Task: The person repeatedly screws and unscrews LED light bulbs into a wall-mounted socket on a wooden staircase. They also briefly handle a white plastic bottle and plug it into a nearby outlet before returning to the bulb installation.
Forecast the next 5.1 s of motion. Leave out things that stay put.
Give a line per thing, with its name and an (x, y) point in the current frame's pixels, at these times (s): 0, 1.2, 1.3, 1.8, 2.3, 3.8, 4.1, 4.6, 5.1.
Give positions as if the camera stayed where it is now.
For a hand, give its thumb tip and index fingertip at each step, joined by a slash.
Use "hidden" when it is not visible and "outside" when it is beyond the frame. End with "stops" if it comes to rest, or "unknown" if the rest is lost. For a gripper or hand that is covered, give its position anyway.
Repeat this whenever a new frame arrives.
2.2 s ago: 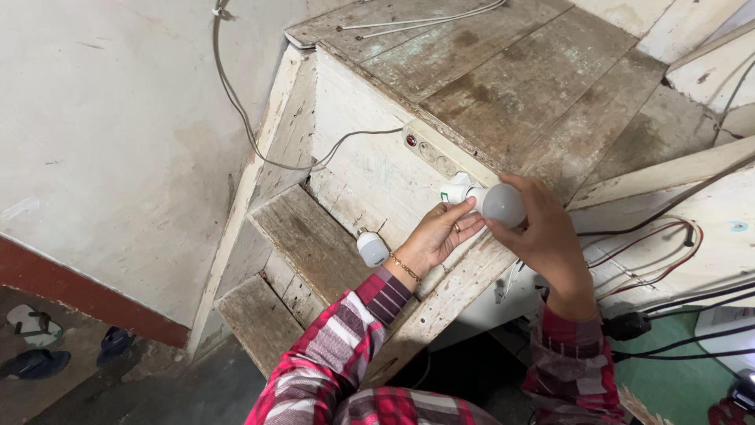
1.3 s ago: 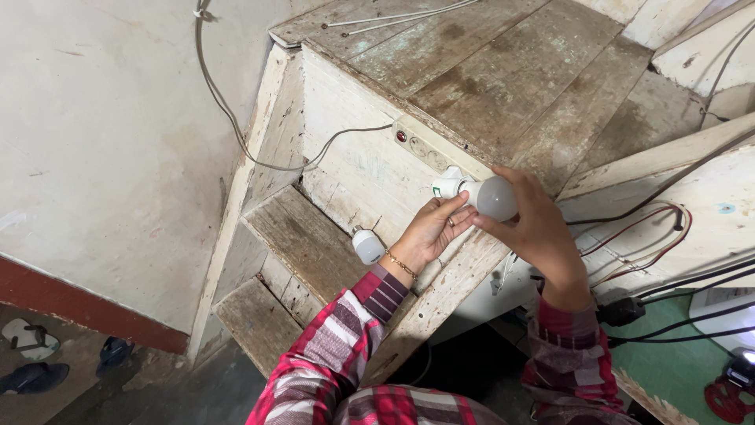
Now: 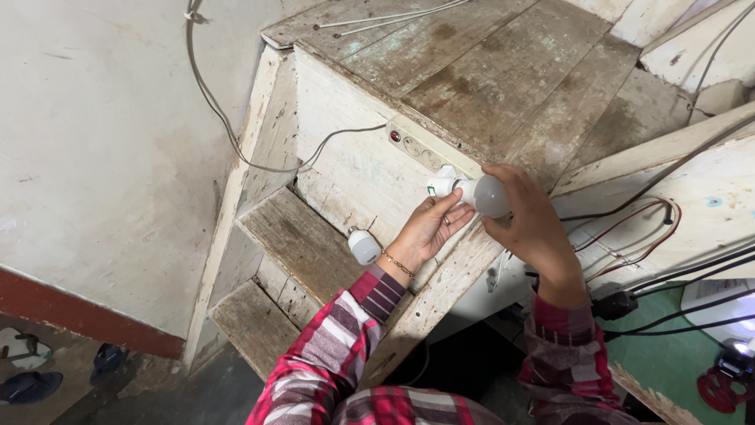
small round LED bulb: (487, 196) (491, 193) (490, 192) (491, 198) (495, 194) (344, 234) (345, 235) (348, 244) (340, 236)
left hand: (456, 191)/(457, 196) (458, 191)/(457, 198) (457, 191)/(457, 196) (458, 194)/(463, 196) (455, 189)/(463, 193) (341, 244)/(341, 241) (344, 243)/(344, 240) (345, 248)/(342, 244) (350, 252)/(343, 249)
right hand: (477, 217)/(485, 167) (479, 203)/(501, 165) (478, 193)/(496, 167) (485, 222)/(484, 182) (486, 211)/(498, 172) (345, 244)/(357, 229) (345, 247)/(355, 231) (360, 250)/(367, 232) (365, 254)/(382, 229)

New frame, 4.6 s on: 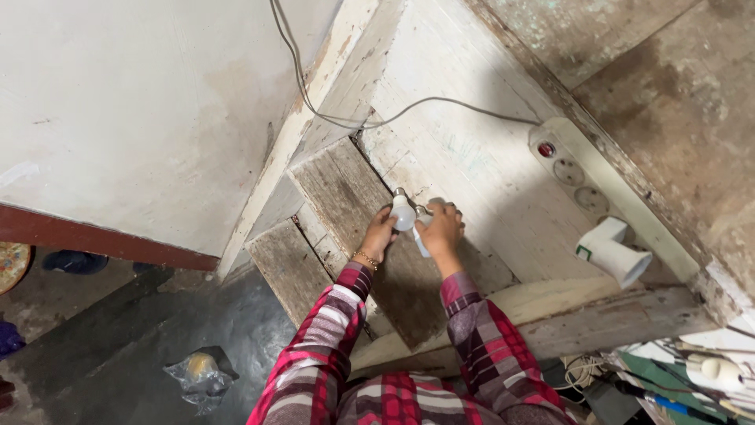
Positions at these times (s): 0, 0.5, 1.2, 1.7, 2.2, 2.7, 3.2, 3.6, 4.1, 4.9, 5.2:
small round LED bulb: (402, 213) (398, 206) (394, 208) (424, 275) stops
large cylindrical LED bulb with printed logo: (422, 234) (431, 226) (483, 282) outside outside outside outside outside outside outside outside
left hand: (397, 213)/(393, 205) (403, 223)/(394, 215) (394, 212)/(386, 196) (543, 246)/(544, 208) (571, 232)/(573, 203) (589, 255)/(589, 203) (616, 300)/(644, 246) (610, 296)/(643, 242) (617, 305)/(650, 247) (614, 299)/(634, 247) (615, 303)/(636, 247)
right hand: (415, 224)/(427, 206) (418, 229)/(445, 206) (458, 264)/(478, 224) (671, 347)/(752, 308) (647, 314)/(730, 279) (690, 323)/(753, 282) (664, 344)/(749, 275) (638, 329)/(724, 285) (671, 303)/(727, 287) (677, 318)/(736, 281) (676, 342)/(731, 287)

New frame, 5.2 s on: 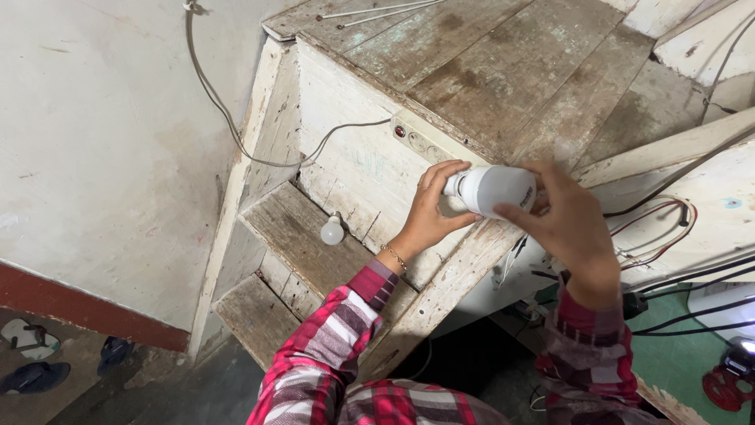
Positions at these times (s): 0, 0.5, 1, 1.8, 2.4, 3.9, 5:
left hand: (479, 216)/(468, 167) (479, 216)/(469, 168) (481, 217)/(468, 167) (479, 214)/(463, 160) (476, 214)/(461, 162) (467, 207)/(461, 167) (444, 220)/(433, 193)
right hand: (495, 209)/(522, 168) (496, 218)/(509, 166) (498, 217)/(523, 156) (508, 190)/(533, 179) (498, 192)/(529, 185) (481, 218)/(492, 163) (512, 224)/(553, 185)

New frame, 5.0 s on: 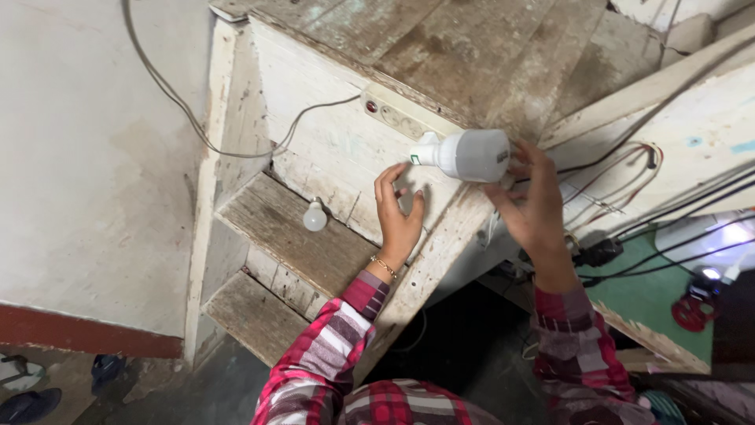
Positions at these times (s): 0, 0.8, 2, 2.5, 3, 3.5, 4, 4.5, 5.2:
left hand: (419, 193)/(405, 166) (578, 351)/(586, 340) (711, 217)/(708, 216) outside/(746, 144) outside outside outside outside outside
right hand: (486, 188)/(522, 144) (677, 338)/(653, 328) outside outside outside outside outside outside outside

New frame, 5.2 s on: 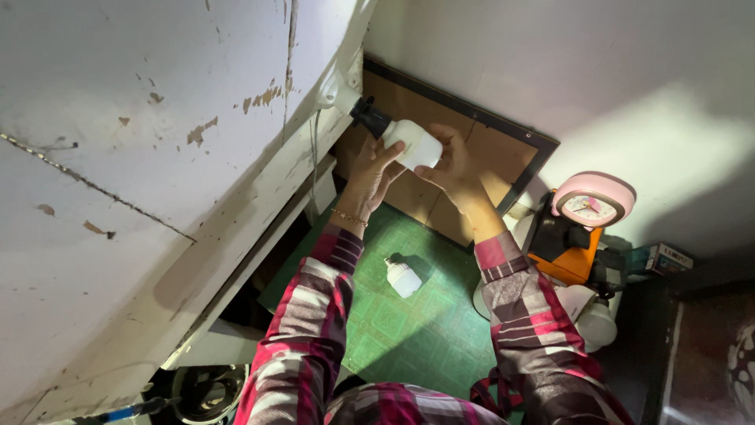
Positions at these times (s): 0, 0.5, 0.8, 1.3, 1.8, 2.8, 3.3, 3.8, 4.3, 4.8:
slim white cylindrical LED bulb: (412, 145) (411, 153) (405, 150) (391, 141) (398, 165) (421, 252) (418, 250) (425, 252) stops
wide white cylindrical LED bulb: (402, 279) (402, 279) (402, 279) (402, 279) (402, 279) (402, 279) (402, 279) (402, 279) (394, 304) (418, 197)
left hand: (401, 145)/(393, 127) (399, 154)/(391, 135) (393, 152)/(385, 132) (381, 145)/(369, 122) (391, 161)/(380, 139) (374, 259)/(373, 256) (373, 261)/(371, 260) (382, 263)/(378, 261) (391, 268)/(384, 267) (394, 198)/(390, 182)
right hand: (417, 167)/(429, 128) (426, 163)/(428, 139) (435, 150)/(420, 143) (400, 169)/(412, 128) (414, 167)/(412, 153) (425, 243)/(432, 245) (424, 242)/(430, 245) (408, 259)/(419, 256) (394, 276)/(410, 261) (417, 206)/(442, 178)

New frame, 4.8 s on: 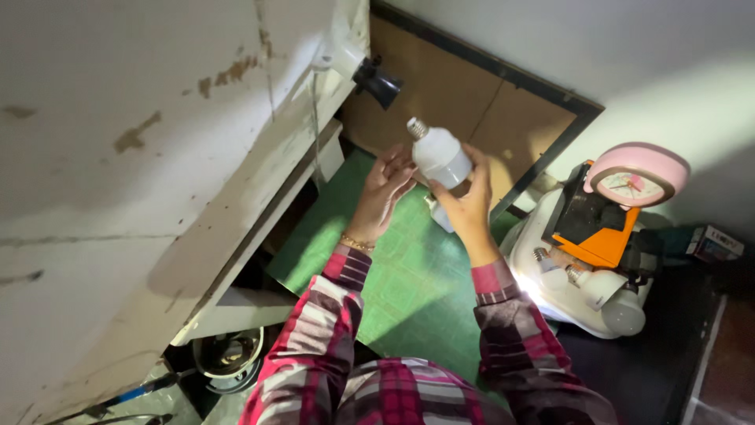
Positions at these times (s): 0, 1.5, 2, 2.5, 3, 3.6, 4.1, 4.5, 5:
wide white cylindrical LED bulb: (440, 156) (406, 144) (404, 147) (402, 146) (404, 148) (400, 151) stops
left hand: (404, 173)/(399, 150) (381, 168)/(376, 135) (381, 167)/(375, 136) (379, 165)/(373, 135) (382, 164)/(373, 130) (380, 162)/(373, 132) (375, 155)/(370, 131) (380, 156)/(379, 134) (350, 198)/(356, 185)
right hand: (432, 183)/(466, 148) (449, 160)/(434, 138) (438, 161)/(429, 138) (437, 161)/(433, 137) (396, 192)/(427, 138) (376, 188)/(413, 132) (375, 182)/(403, 134) (382, 180)/(406, 134) (457, 176)/(423, 162)

